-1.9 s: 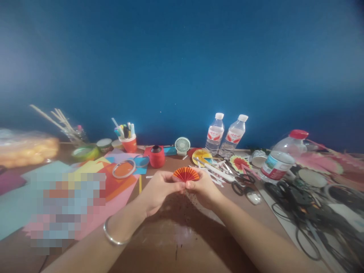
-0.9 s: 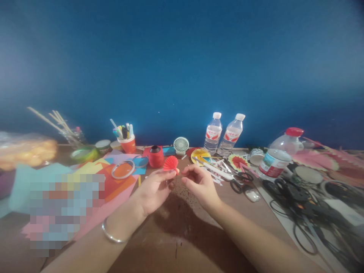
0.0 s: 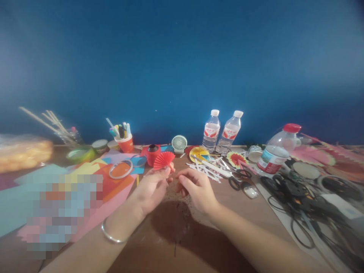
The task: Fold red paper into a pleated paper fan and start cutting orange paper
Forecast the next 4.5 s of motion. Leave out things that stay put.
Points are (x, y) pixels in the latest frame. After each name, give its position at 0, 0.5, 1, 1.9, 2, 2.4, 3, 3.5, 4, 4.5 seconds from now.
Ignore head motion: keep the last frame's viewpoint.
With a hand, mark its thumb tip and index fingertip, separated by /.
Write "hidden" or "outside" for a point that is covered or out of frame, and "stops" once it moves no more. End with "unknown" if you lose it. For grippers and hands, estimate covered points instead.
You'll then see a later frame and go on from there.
red pleated paper fan: (164, 161) (169, 162) (180, 175) (187, 164) (187, 164) (184, 167) (182, 173) (172, 186) (173, 191) (176, 195)
left hand: (171, 169)/(171, 166) (175, 172)/(176, 173) (181, 187)/(185, 185) (176, 174)/(177, 172) (176, 174)/(176, 173) (172, 172)/(174, 176) (171, 172)/(171, 177) (172, 175)/(171, 181) (172, 177)/(172, 183) (172, 180)/(173, 178)
right hand: (180, 177)/(176, 181) (180, 175)/(178, 171) (179, 183)/(178, 178) (185, 167)/(186, 172) (186, 166)/(186, 172) (184, 168)/(185, 173) (180, 171)/(181, 175) (183, 171)/(182, 168) (178, 180)/(175, 179) (179, 181)/(179, 184)

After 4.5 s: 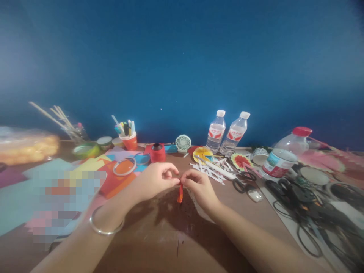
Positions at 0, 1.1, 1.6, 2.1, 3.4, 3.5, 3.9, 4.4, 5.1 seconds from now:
red pleated paper fan: (180, 194) (188, 185) (182, 189) (189, 192) (185, 205) (184, 205) (185, 206) (186, 206) (186, 202)
small crossed white paper strips: hidden (160, 176) (160, 176) (160, 176) (162, 140) (161, 139) (164, 154) stops
left hand: (177, 179)/(177, 177) (184, 174)/(187, 178) (184, 177)/(183, 176) (179, 176)/(179, 180) (164, 145)/(164, 146) (160, 142)/(160, 143) (152, 152)/(148, 156) (180, 190)/(183, 192) (177, 181)/(177, 184)
right hand: (183, 181)/(183, 184) (189, 173)/(189, 176) (187, 178)/(184, 180) (189, 177)/(189, 180) (183, 190)/(182, 193) (184, 191)/(182, 193) (183, 191)/(182, 195) (184, 190)/(183, 192) (185, 186)/(183, 190)

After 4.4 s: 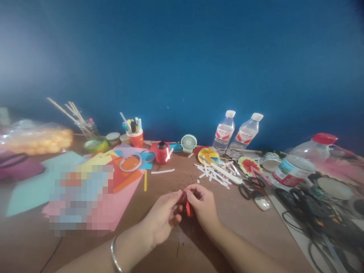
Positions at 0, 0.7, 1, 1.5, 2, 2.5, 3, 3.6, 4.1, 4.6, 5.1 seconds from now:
red pleated paper fan: (188, 208) (189, 204) (187, 206) (188, 204) (188, 203) (189, 202) (188, 203) (182, 201) (182, 201) (184, 196) (187, 196)
left hand: (184, 191)/(187, 194) (180, 182)/(180, 185) (184, 183)/(185, 188) (182, 183)/(185, 186) (184, 185)/(184, 189) (182, 186)/(186, 180) (182, 185)/(185, 177) (183, 186)/(184, 176) (183, 188)/(186, 180) (181, 185)/(183, 178) (181, 185)/(182, 177)

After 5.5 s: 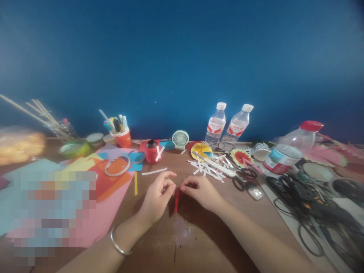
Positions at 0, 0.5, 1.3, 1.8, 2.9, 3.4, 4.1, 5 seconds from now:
left hand: (173, 185)/(174, 177) (175, 186)/(176, 178) (173, 184)/(175, 179) (169, 190)/(174, 183) (168, 187)/(172, 182) (177, 192)/(180, 189) (175, 188)/(177, 191) (180, 189)/(179, 191)
right hand: (183, 189)/(182, 192) (189, 187)/(190, 189) (191, 187)/(191, 190) (199, 188)/(198, 191) (203, 184)/(202, 187) (200, 181)/(200, 184) (185, 191)/(182, 192) (185, 188)/(182, 190)

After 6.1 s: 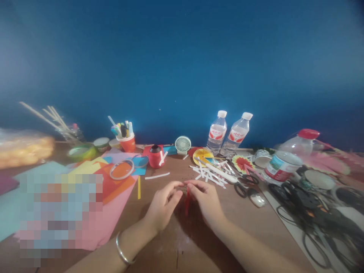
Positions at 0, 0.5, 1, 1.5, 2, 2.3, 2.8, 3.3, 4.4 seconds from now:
red pleated paper fan: (187, 201) (188, 216) (186, 210) (186, 209) (185, 207) (184, 208) (176, 203) (178, 203) (178, 199)
left hand: (181, 192)/(184, 189) (175, 190)/(178, 190) (174, 187)/(176, 189) (181, 190)/(184, 190) (178, 188)/(180, 192) (179, 189)/(179, 194) (178, 188)/(179, 192) (178, 186)/(178, 191) (174, 183)/(173, 186)
right hand: (188, 185)/(185, 185) (185, 201)/(178, 206) (185, 192)/(184, 197) (189, 189)/(186, 198) (188, 192)/(185, 186) (187, 194)/(183, 184) (186, 190)/(184, 197) (191, 192)/(185, 188) (196, 193)/(196, 196)

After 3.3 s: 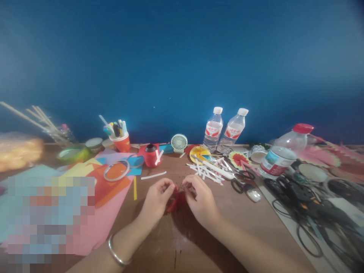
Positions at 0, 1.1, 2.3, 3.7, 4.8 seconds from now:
red pleated paper fan: (175, 202) (174, 199) (179, 195) (180, 191) (182, 213)
left hand: (175, 186)/(174, 191) (171, 182)/(170, 186) (163, 177)/(163, 181) (175, 182)/(176, 187) (186, 206)/(185, 191)
right hand: (188, 191)/(182, 188) (192, 192)/(193, 195) (215, 195)/(213, 195) (194, 183)/(197, 185) (189, 188)/(193, 189)

